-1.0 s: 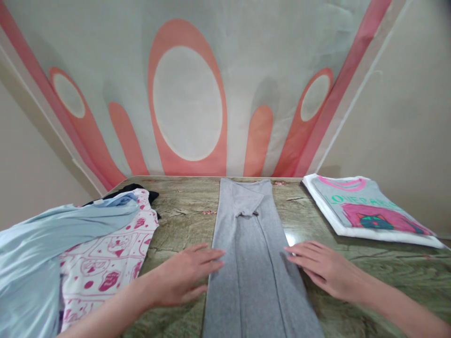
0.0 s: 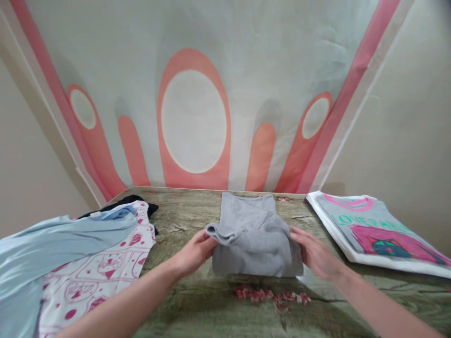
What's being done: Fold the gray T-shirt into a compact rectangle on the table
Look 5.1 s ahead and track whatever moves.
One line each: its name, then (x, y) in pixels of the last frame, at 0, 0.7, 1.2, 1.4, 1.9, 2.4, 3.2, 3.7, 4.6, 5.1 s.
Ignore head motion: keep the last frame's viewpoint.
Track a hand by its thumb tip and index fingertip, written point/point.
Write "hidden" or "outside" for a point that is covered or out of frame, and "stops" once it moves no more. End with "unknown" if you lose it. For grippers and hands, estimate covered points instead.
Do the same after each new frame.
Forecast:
gray T-shirt: (254, 240) (251, 225) (252, 225) (252, 225) (251, 222) (250, 218) (255, 230) (249, 224) (249, 221) (257, 234)
left hand: (224, 236)/(230, 235) (232, 199)/(232, 195) (233, 196)/(234, 192) (232, 197)/(236, 193) (228, 197)/(230, 189) (271, 230)/(270, 212) (250, 210)/(250, 202) (234, 202)/(235, 195) (234, 190)/(236, 191) (232, 235)/(246, 221)
right hand: (289, 235)/(279, 229) (267, 204)/(265, 202) (268, 198)/(267, 194) (269, 197)/(269, 193) (270, 196)/(271, 191) (278, 196)/(277, 193) (274, 197)/(272, 197) (272, 198)/(272, 194) (267, 192)/(267, 193) (315, 246)/(295, 235)

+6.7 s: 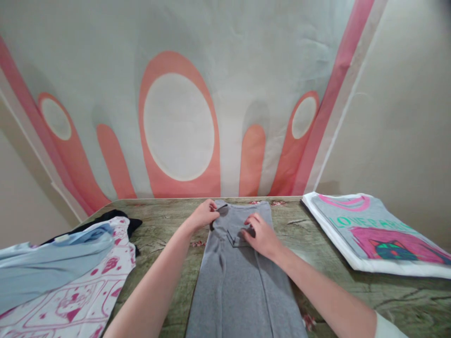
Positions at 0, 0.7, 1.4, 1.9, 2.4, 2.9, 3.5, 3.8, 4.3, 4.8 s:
gray T-shirt: (241, 269) (241, 265) (243, 260) (242, 254) (242, 257) stops
left hand: (216, 217)/(219, 212) (234, 211)/(231, 218) (244, 221)/(242, 203) (241, 218)/(241, 200) (236, 213)/(235, 202) (232, 220)/(234, 210) (247, 229)/(253, 219) (265, 249)/(264, 232) stops
right hand: (246, 232)/(246, 226) (248, 223)/(246, 223) (274, 204)/(271, 200) (269, 203)/(261, 195) (264, 200)/(262, 196) (264, 201)/(262, 196) (271, 210)/(267, 207) (264, 222)/(261, 209) (262, 220)/(260, 207) (264, 212)/(264, 203)

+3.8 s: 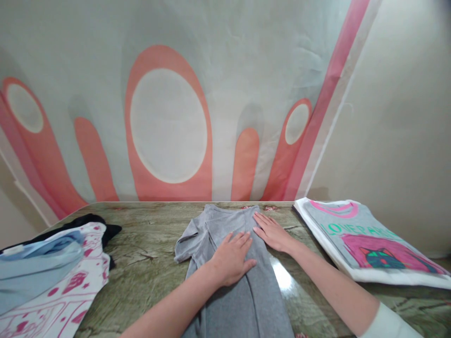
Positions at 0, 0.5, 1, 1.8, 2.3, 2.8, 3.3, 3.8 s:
gray T-shirt: (234, 269) (233, 270) (233, 269) (233, 276) (234, 280) (235, 280) (234, 277) (234, 273)
left hand: (257, 260)/(256, 241) (258, 263)/(255, 241) (258, 264)/(257, 243) (250, 252)/(251, 236) (250, 252)/(251, 236) (259, 263)/(262, 247) (275, 294)/(272, 262) (268, 274)/(262, 248)
right hand: (256, 229)/(253, 215) (254, 227)/(252, 213) (256, 219)/(256, 208) (263, 240)/(261, 226) (266, 285)/(264, 254) (279, 278)/(271, 257) (269, 258)/(260, 240) (254, 227)/(256, 216)

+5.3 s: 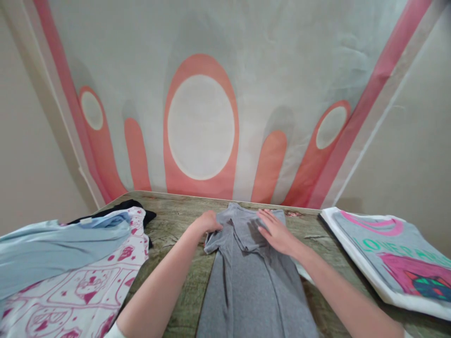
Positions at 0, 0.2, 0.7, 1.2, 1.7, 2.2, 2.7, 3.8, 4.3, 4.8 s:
gray T-shirt: (254, 269) (252, 268) (253, 270) (256, 267) (256, 269) (255, 268) (257, 267) (257, 277) stops
left hand: (220, 229)/(216, 225) (218, 222)/(215, 224) (224, 209)/(224, 210) (256, 223)/(257, 216) (233, 216)/(240, 213) (239, 218)/(240, 210) (237, 204)/(232, 205) (249, 223)/(247, 214) (232, 214)/(227, 219) (252, 225)/(252, 220)
right hand: (261, 229)/(257, 215) (244, 237)/(237, 223) (233, 242)/(229, 225) unknown

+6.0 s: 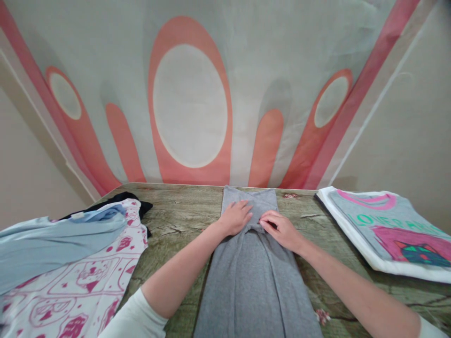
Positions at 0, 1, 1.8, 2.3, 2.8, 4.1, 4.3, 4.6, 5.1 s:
gray T-shirt: (252, 259) (254, 261) (255, 279) (255, 284) (259, 306) (259, 304) (259, 306) (260, 309) (262, 306)
left hand: (251, 213)/(253, 206) (251, 210)/(247, 205) (238, 256)/(237, 252) (235, 248)/(238, 247) unknown
right hand: (263, 224)/(260, 228) (267, 218)/(267, 223) (270, 207)/(273, 209) (273, 208)/(274, 203) (245, 300)/(242, 301) outside outside outside outside

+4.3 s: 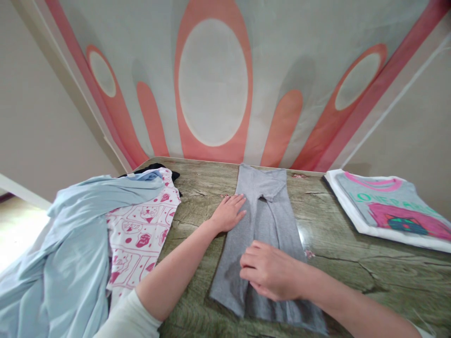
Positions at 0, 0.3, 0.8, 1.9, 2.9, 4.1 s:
gray T-shirt: (263, 238) (263, 239) (264, 239) (265, 236) (261, 225) (261, 221)
left hand: (245, 212)/(247, 200) (244, 206)/(246, 198) (244, 211)/(247, 202) (248, 227)/(246, 208) (255, 187)/(253, 179) (272, 192)/(269, 196)
right hand: (251, 281)/(251, 279) (256, 280)/(257, 282) (267, 253)/(259, 251) (260, 216)/(260, 213) (271, 178)/(271, 175) (274, 238)/(281, 244)

